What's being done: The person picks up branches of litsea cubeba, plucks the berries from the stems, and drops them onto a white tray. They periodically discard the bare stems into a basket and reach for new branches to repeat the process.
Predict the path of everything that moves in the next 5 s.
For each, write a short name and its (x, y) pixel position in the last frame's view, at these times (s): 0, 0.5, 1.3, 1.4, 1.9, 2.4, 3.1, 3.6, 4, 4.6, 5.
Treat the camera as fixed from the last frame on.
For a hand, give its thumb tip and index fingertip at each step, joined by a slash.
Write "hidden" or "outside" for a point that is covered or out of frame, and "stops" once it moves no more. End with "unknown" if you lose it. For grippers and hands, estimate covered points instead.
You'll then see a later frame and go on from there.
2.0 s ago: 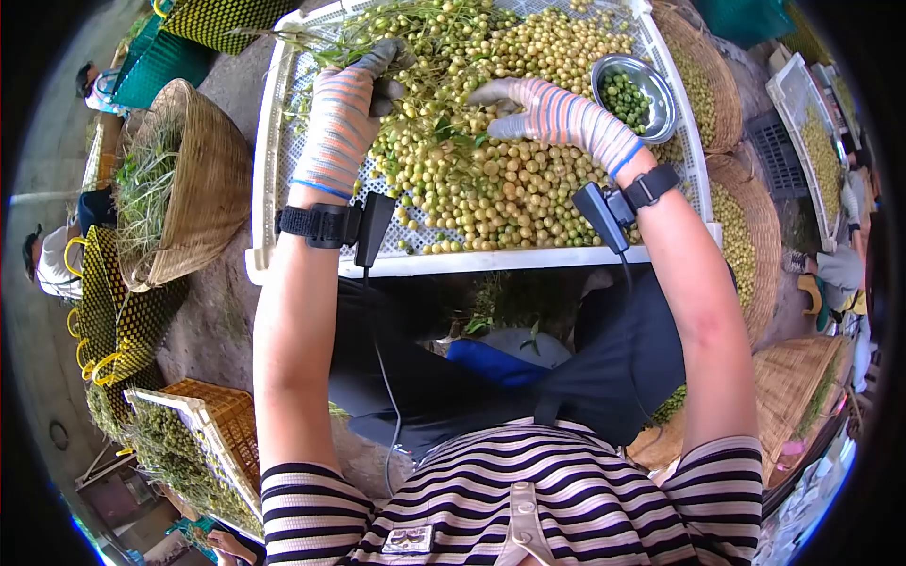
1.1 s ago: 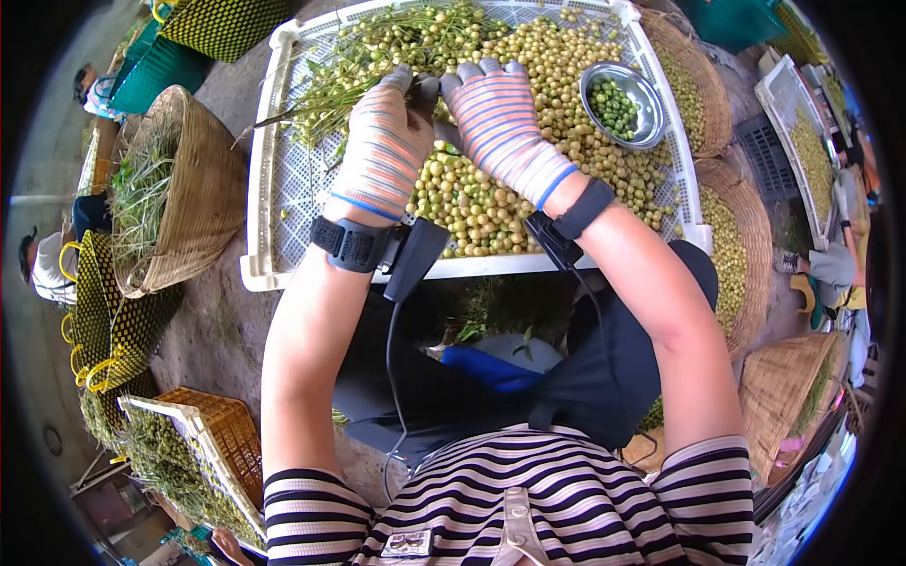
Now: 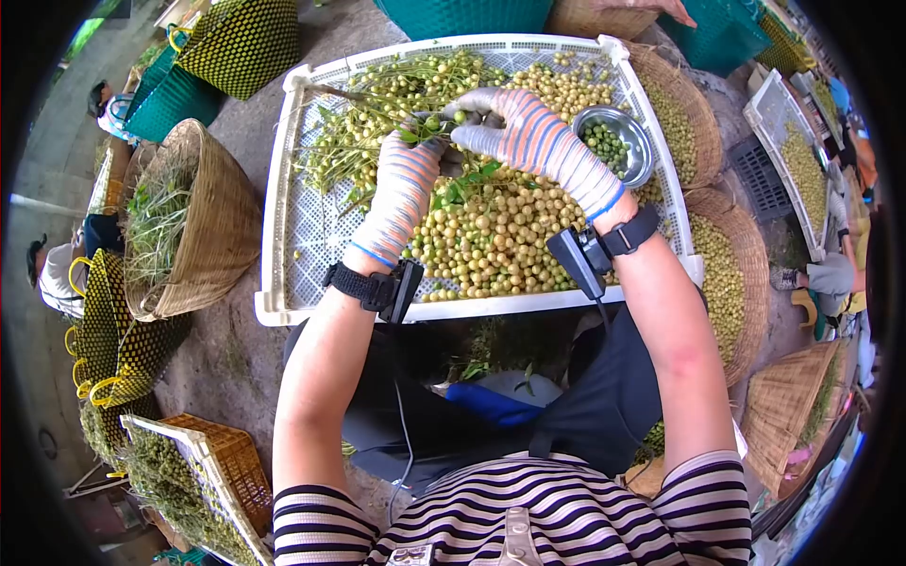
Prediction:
leafy litsea branch: (411, 122) (417, 125) (419, 130) (418, 129) (410, 123) (406, 134) (429, 160) (408, 155) (396, 143) (401, 137) (376, 127)
left hand: (443, 132)/(445, 125) (442, 133)/(448, 122) (440, 129)/(450, 127) (443, 128)/(452, 125) (425, 109)/(442, 109) (400, 124)/(403, 115) (434, 119)/(460, 124) (416, 145)/(414, 105) (396, 110)/(416, 107) (413, 151)/(408, 105) (382, 117)/(393, 117)
right hand: (456, 134)/(455, 119) (502, 87)/(486, 99) (593, 114)/(586, 107) (611, 135)/(606, 122) (575, 122)/(571, 99) (507, 173)/(505, 166) (485, 217)/(456, 163) (477, 203)/(446, 163) (473, 196)/(490, 186) (465, 194)/(478, 184) (459, 182)/(483, 152)

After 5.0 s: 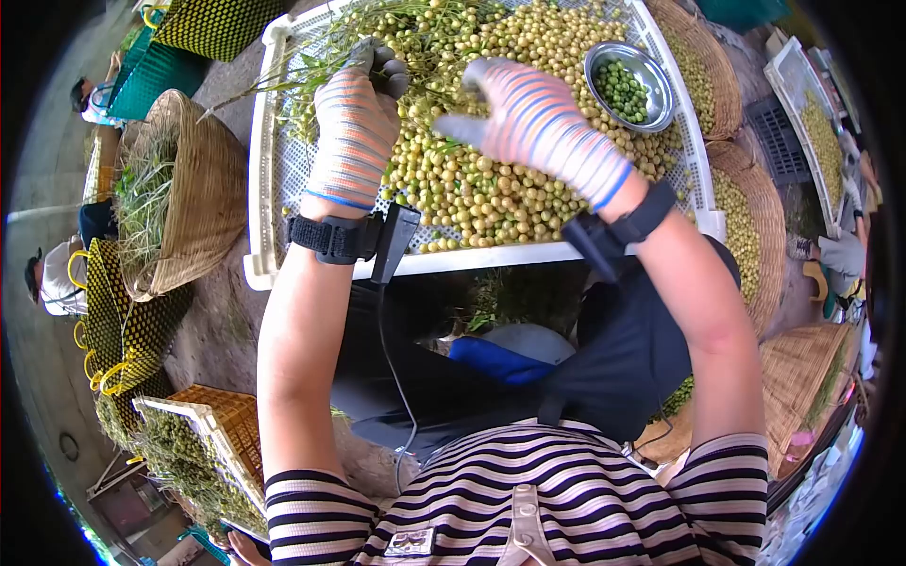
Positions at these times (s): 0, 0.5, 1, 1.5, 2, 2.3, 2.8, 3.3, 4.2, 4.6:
leafy litsea branch: (354, 64) (356, 68) (410, 57) (423, 65) (428, 59) (420, 59) (416, 54) (431, 56) (401, 71) (408, 67)
left hand: (360, 52)/(374, 51) (352, 42)/(369, 42) (458, 70)/(455, 69) (460, 68)/(455, 69) (476, 66)/(470, 71) (461, 57)/(460, 60) (454, 51)/(455, 55) (473, 65)/(469, 69) (435, 57)/(441, 63) (430, 55)/(437, 59)
right hand: (453, 118)/(482, 84) (499, 91)/(514, 66) (464, 119)/(476, 108) (459, 100)/(466, 84) (528, 64)/(523, 69) (585, 123)/(580, 85) (606, 103)/(604, 80) (513, 127)/(510, 111) (530, 101)/(538, 81) (499, 115)/(505, 98)

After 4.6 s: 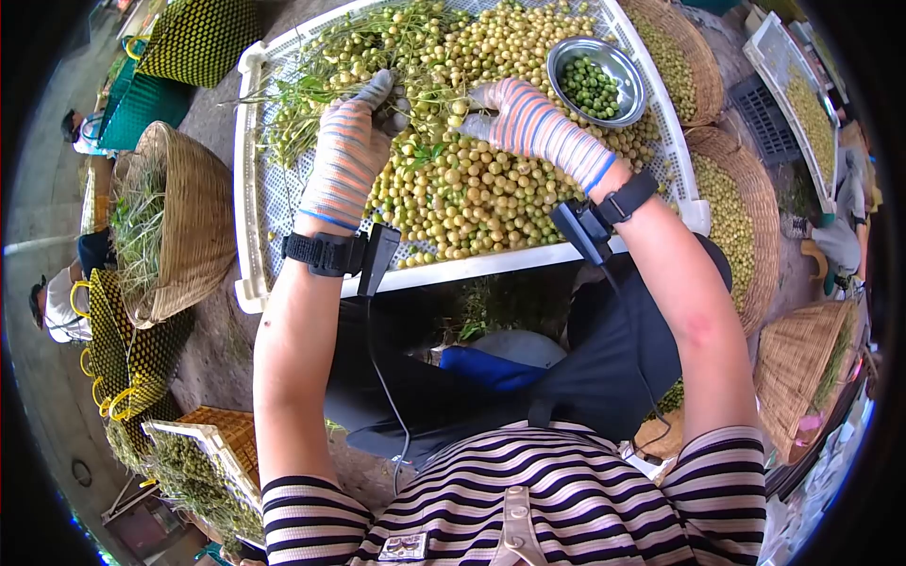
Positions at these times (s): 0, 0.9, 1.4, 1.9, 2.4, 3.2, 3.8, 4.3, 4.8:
leafy litsea branch: (365, 91) (362, 91) (350, 96) (323, 110) (117, 262) hidden hidden hidden hidden
long thin litsea branch: hidden hidden hidden hidden hidden (335, 100) (361, 137) (336, 115) (343, 105)
left hand: (383, 77)/(391, 80) (400, 83)/(401, 87) (382, 82)/(383, 86) (336, 87)/(345, 87) (160, 233)/(169, 233) (220, 187)/(217, 160) (347, 116)/(363, 113) (342, 106)/(352, 104) (341, 94)/(343, 89)
right hand: (460, 128)/(466, 109) (491, 117)/(486, 101) (453, 115)/(464, 100) (448, 119)/(446, 75) (420, 102)/(417, 84) (330, 112)/(343, 88) (363, 158)/(349, 146) (356, 149)/(343, 101) (385, 129)/(396, 115)

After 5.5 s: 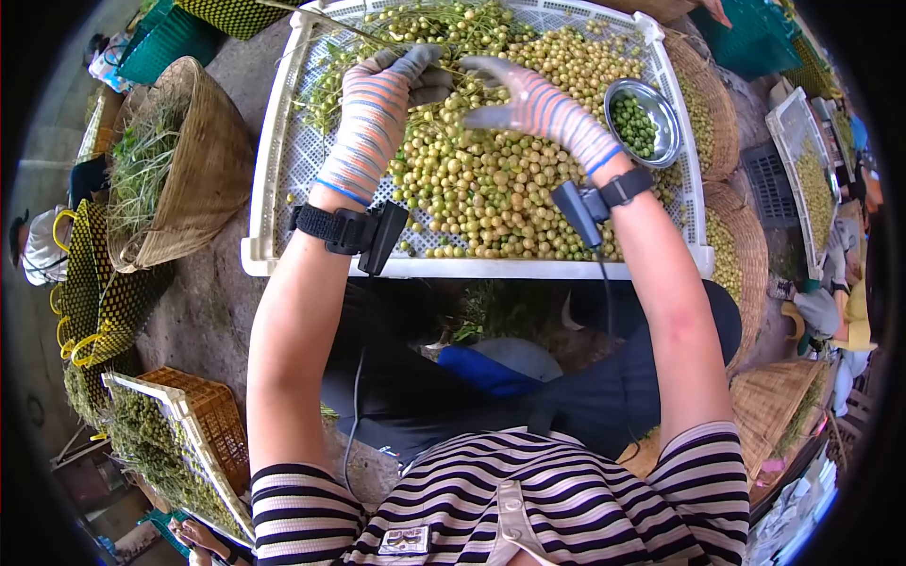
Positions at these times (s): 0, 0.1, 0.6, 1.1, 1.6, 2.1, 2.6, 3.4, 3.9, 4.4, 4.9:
long thin litsea branch: (422, 61) (435, 65) (409, 66) (390, 70) (374, 64) (373, 72) (389, 68) (186, 225) hidden hidden hidden
short litsea sprig: hidden hidden hidden hidden hidden hidden hidden hidden (436, 131) (462, 85) (451, 100)
left hand: (424, 51)/(434, 51) (436, 54)/(446, 55) (420, 56)/(429, 53) (385, 56)/(402, 57) (382, 57)/(393, 56) (387, 63)/(396, 62) (413, 62)/(420, 60) (221, 248)/(226, 251) (245, 314)/(237, 293) (441, 103)/(438, 82) (419, 96)/(422, 96)
right hand: (466, 120)/(462, 74) (448, 130)/(444, 99) (486, 102)/(493, 84) (503, 113)/(494, 66) (488, 120)/(477, 111) (496, 98)/(509, 94) (483, 100)/(478, 121) (479, 97)/(479, 91) (434, 138)/(454, 131) (461, 83)/(458, 80) (435, 124)/(444, 119)

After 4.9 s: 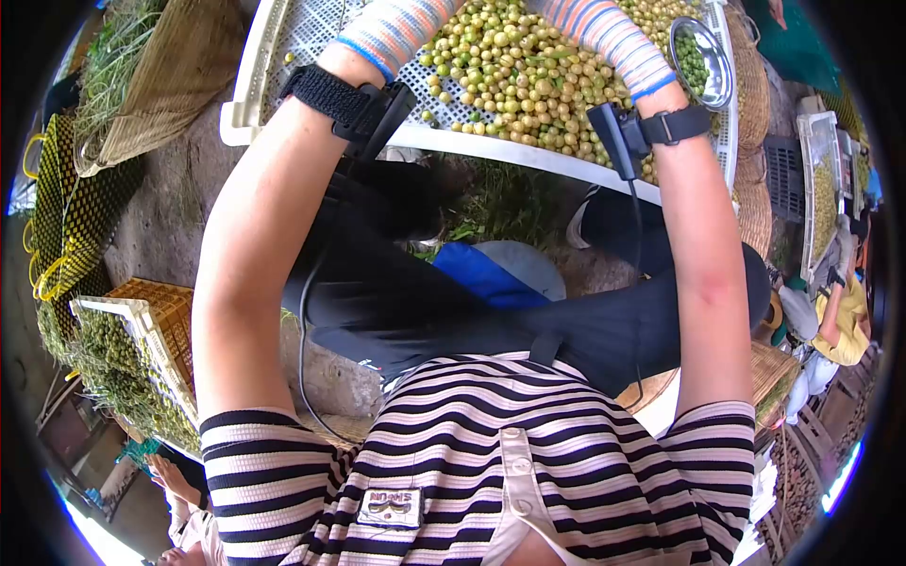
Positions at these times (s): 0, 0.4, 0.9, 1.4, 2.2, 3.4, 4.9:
left hand: outside outside outside outside outside outside (244, 287)/(224, 247)
right hand: outside outside (554, 6)/outside (567, 35)/(571, 12) outside (593, 13)/outside (486, 230)/(468, 212)

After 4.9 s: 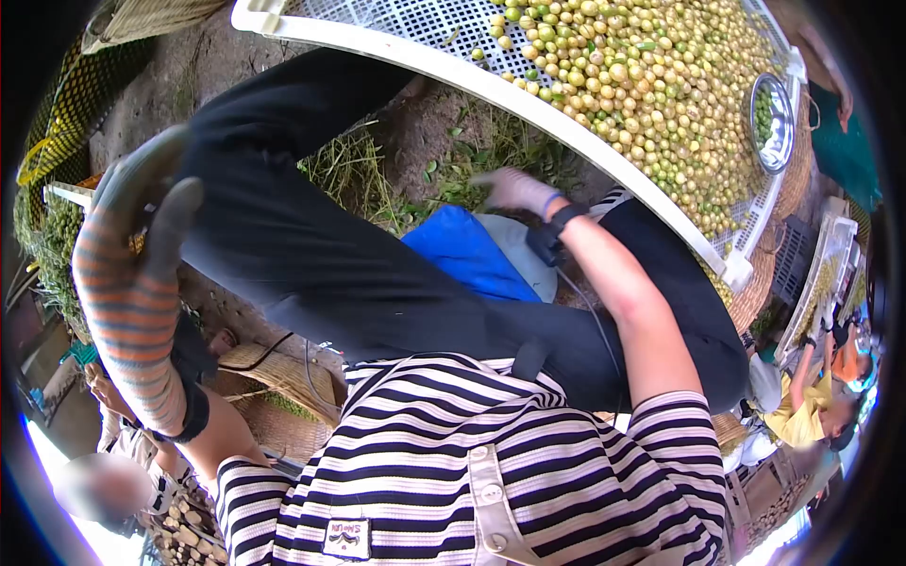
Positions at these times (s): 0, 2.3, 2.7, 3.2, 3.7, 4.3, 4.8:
bunch of loose stems and leaves: (488, 158) (474, 162) (370, 148) (396, 142) (497, 185) stops
left hand: (191, 197)/(179, 137) (502, 195)/(507, 189) (404, 161)/(412, 154) (457, 212)/(457, 209) unknown
right hand: (493, 203)/(479, 178) (532, 206)/(536, 205) (771, 159)/(772, 138) outside unknown

